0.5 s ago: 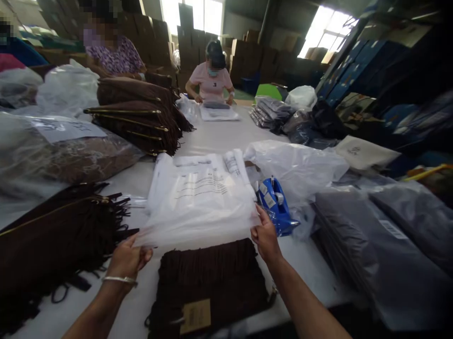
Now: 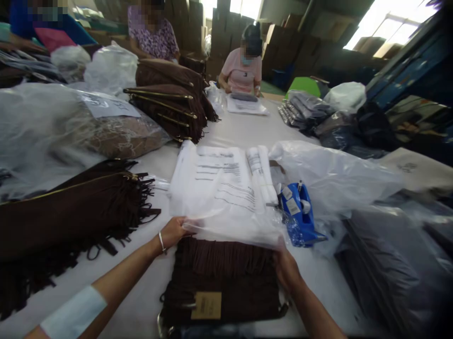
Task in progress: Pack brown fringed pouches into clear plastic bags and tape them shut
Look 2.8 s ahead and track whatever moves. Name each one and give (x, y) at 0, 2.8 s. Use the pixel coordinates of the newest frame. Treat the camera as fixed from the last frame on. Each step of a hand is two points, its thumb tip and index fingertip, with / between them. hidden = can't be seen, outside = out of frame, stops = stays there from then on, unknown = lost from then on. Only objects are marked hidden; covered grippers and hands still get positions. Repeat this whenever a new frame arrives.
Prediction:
clear plastic bag: (228, 207) (220, 263)
left hand: (200, 226)/(199, 222) outside/(230, 305)
right hand: (280, 237)/(264, 233) (287, 303)/(281, 276)

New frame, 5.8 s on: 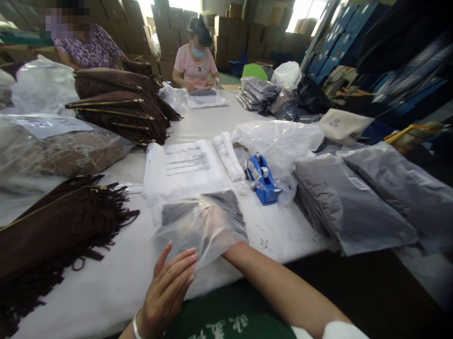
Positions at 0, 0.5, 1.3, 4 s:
clear plastic bag: (200, 231) (199, 238) (202, 240) (196, 236)
left hand: (188, 278)/(200, 269) (163, 297)/(186, 279) (165, 312)/(180, 284) (203, 241)/(199, 241)

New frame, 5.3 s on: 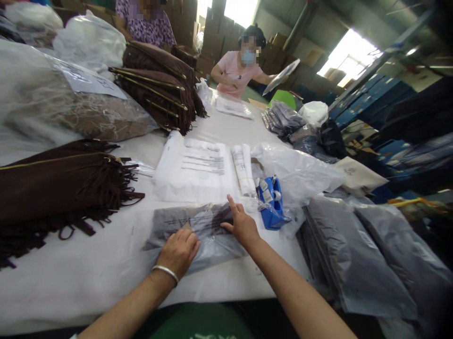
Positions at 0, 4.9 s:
brown fringed pouch: (57, 193) outside
left hand: (200, 240)/(195, 245) (35, 224)/(61, 185)

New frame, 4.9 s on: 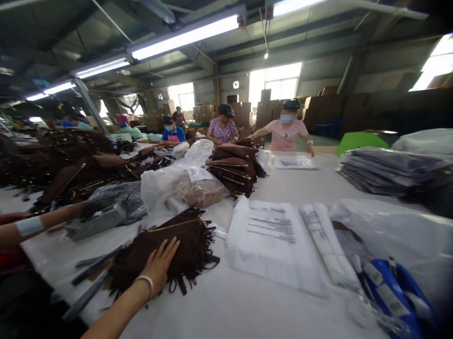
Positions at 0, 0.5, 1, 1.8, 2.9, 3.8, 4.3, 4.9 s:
brown fringed pouch: (161, 250) (162, 251) (183, 251) (268, 320) outside outside (279, 338) (279, 338)
left hand: (168, 272)/(181, 244) (175, 233)/(174, 227) (206, 244)/(209, 237) outside/(225, 324) outside outside outside outside

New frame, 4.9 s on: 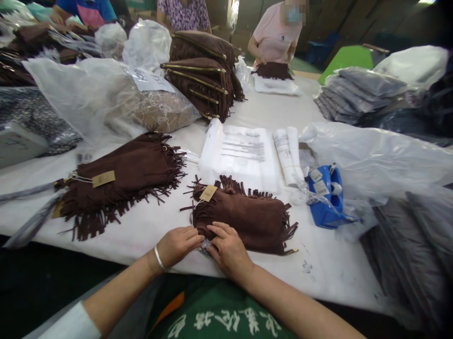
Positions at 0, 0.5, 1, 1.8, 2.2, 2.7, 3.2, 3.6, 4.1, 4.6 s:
brown fringed pouch: (242, 220) (240, 221) (244, 218) (246, 221) (246, 220) (243, 220) (260, 220) (265, 221) (278, 229) (265, 222)
left hand: (201, 245)/(204, 242) (205, 204)/(201, 199) (158, 223)/(152, 215) (228, 246)/(230, 224) (172, 262)/(187, 262) (199, 207)/(212, 206) (238, 235)/(249, 219) (262, 243)/(286, 238) (262, 257)/(291, 254) (195, 200)/(196, 201)
right hand: (209, 251)/(208, 247) (234, 253)/(221, 234) (233, 247)/(224, 233) (235, 255)/(229, 244) (244, 250)/(233, 239) (243, 261)/(228, 249) (238, 277)/(231, 256) (290, 274)/(275, 269) (325, 223)/(297, 215) (301, 245)/(284, 229)

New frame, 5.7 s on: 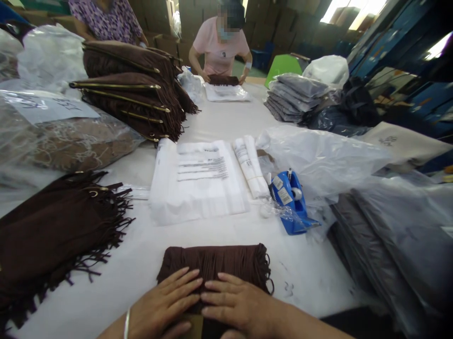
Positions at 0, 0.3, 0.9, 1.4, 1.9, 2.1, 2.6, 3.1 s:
brown fringed pouch: (212, 282) (224, 303) (230, 277) stops
clear plastic bag: (198, 179) (198, 179) (203, 175) (204, 176) (198, 180) (192, 178) (195, 183) (214, 211)
left hand: (186, 315)/(202, 300) (179, 310)/(193, 305) (200, 209)/(198, 214) (203, 201)/(196, 204) (177, 162)/(177, 166) (201, 184)/(196, 180) (143, 200)/(144, 190) (174, 239)/(179, 233)
right hand: outside/(204, 321) (214, 300)/(201, 271) (199, 308)/(191, 279) (212, 235)/(206, 227) (206, 200)/(210, 192) (211, 185)/(204, 170) (248, 179)/(245, 168) (264, 238)/(250, 239)

